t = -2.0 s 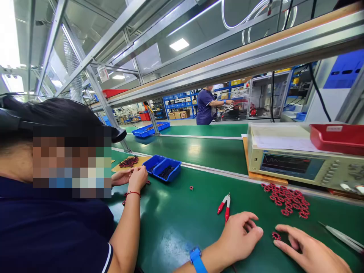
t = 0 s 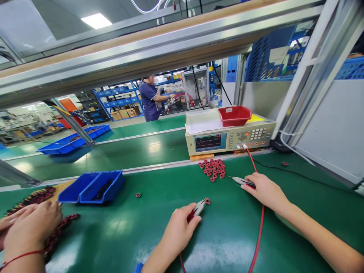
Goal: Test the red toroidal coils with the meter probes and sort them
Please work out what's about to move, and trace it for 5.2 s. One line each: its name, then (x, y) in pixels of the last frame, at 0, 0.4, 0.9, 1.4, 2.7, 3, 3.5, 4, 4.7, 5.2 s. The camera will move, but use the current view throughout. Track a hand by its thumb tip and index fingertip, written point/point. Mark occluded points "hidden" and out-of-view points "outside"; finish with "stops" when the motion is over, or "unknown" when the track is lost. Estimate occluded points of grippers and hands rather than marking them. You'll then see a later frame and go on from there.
grey and red test probe with black cable: (243, 182) (242, 179) (229, 195) (225, 201) (225, 205) (223, 203) (225, 201) (227, 203) (228, 203) (230, 198)
left hand: (199, 217)/(200, 220) (200, 216)/(201, 219) (201, 217)/(202, 219) (201, 217)/(202, 218) (200, 220)/(198, 224) (199, 218)/(201, 220) (200, 216)/(203, 216) (201, 215)/(202, 211) stops
right hand: (243, 183)/(245, 184) (242, 182)/(244, 183) (231, 199)/(224, 192) (227, 204)/(219, 199) (227, 211)/(224, 201) (225, 207)/(221, 200) (226, 206)/(223, 199) (225, 208)/(222, 201) (224, 208)/(222, 202) (226, 203)/(225, 197)

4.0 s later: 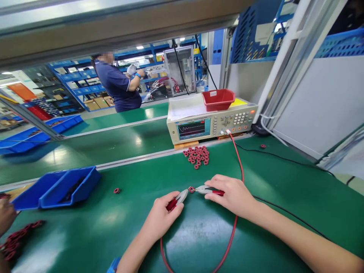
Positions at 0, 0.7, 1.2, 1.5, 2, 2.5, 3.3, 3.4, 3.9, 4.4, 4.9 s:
grey and red test probe with black cable: (207, 190) (206, 191) (209, 185) (209, 187) (209, 187) (206, 183) (201, 186) (201, 187) (206, 180) (206, 193) (206, 193)
left hand: (183, 204)/(185, 200) (183, 204)/(185, 200) (182, 203)/(184, 202) (182, 203)/(185, 201) (182, 203)/(184, 202) (183, 207)/(187, 207) (182, 208)/(185, 210) stops
right hand: (206, 195)/(204, 188) (205, 195)/(204, 188) (208, 190)/(207, 184) (208, 190)/(207, 185) (208, 190)/(207, 186) (207, 186)/(203, 181) (202, 189)/(200, 185) (202, 189)/(200, 185) (206, 180)/(204, 179) (206, 194)/(203, 193) (205, 194)/(202, 193)

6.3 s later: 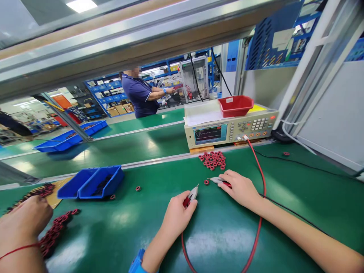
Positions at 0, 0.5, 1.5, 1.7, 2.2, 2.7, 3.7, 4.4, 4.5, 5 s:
grey and red test probe with red cable: (192, 196) (182, 192) (188, 200) (188, 202) (191, 204) stops
grey and red test probe with black cable: (220, 181) (221, 195) (219, 198) (219, 198) (219, 195) stops
red toroidal coil: (206, 182) (203, 193) (202, 197) (202, 197) (202, 197) (201, 195) (202, 198) stops
left hand: (195, 200)/(195, 206) (183, 197)/(183, 197) (189, 208)/(188, 212) (189, 208)/(188, 213) (195, 211)/(193, 216) (193, 209)/(190, 217) (195, 208)/(195, 213) stops
right hand: (220, 183)/(219, 181) (222, 196)/(220, 195) (221, 200)/(218, 198) (221, 199)/(218, 197) (220, 197)/(217, 195) stops

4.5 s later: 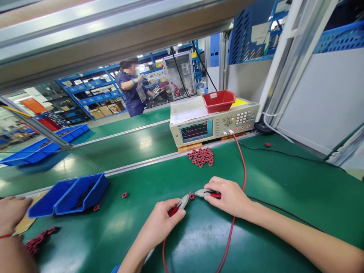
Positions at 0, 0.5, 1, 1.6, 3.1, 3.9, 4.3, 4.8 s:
grey and red test probe with red cable: (181, 204) (180, 205) (180, 205) (179, 204) (180, 205) (179, 205) (181, 205) (189, 221)
red toroidal coil: (192, 196) (192, 196) (192, 196) (192, 196) (192, 196) (192, 196) (192, 196) (203, 219)
left hand: (185, 211)/(185, 215) (183, 212)/(183, 216) (183, 212)/(183, 215) (183, 210)/(183, 216) (183, 210)/(185, 214) (182, 210)/(186, 213) (182, 212)/(185, 215) (189, 230)/(194, 228)
right hand: (207, 196)/(204, 193) (206, 193)/(204, 191) (207, 190)/(206, 190) (206, 192)/(204, 191) (205, 193)/(200, 190) (205, 196)/(201, 195) (205, 195)/(201, 192) (209, 202)/(208, 206)

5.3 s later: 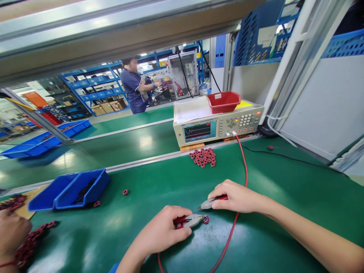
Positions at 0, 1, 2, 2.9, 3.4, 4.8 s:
grey and red test probe with red cable: (191, 221) (185, 206) (166, 204) (183, 192) (184, 195) (183, 197)
grey and red test probe with black cable: (212, 202) (215, 200) (213, 199) (227, 173) (216, 176) (210, 185)
red toroidal coil: (205, 220) (197, 201) (178, 196) (109, 199) stops
red toroidal coil: hidden hidden hidden hidden (204, 176) (196, 192)
left hand: (190, 231)/(194, 232) (187, 214)/(190, 216) (168, 211)/(167, 217) (186, 198)/(186, 192) (186, 199)/(186, 193) (186, 204)/(189, 204)
right hand: (211, 207)/(213, 211) (217, 203)/(213, 203) (213, 202)/(208, 201) (227, 172)/(230, 176) (216, 179)/(216, 176) (211, 189)/(208, 184)

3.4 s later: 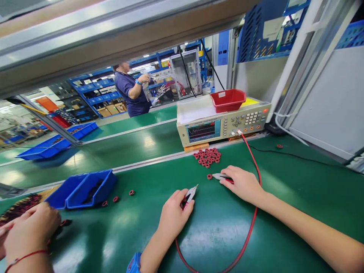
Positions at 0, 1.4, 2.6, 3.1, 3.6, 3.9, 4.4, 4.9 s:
grey and red test probe with black cable: (221, 177) (215, 186) (217, 183) (217, 188) stops
red toroidal coil: (209, 177) (202, 193) stops
left hand: (191, 200)/(192, 194) (192, 205)/(194, 205) stops
right hand: (222, 179)/(222, 177) (216, 190)/(214, 184) (218, 186)/(213, 183) (218, 191)/(214, 189) (218, 191)/(212, 188) stops

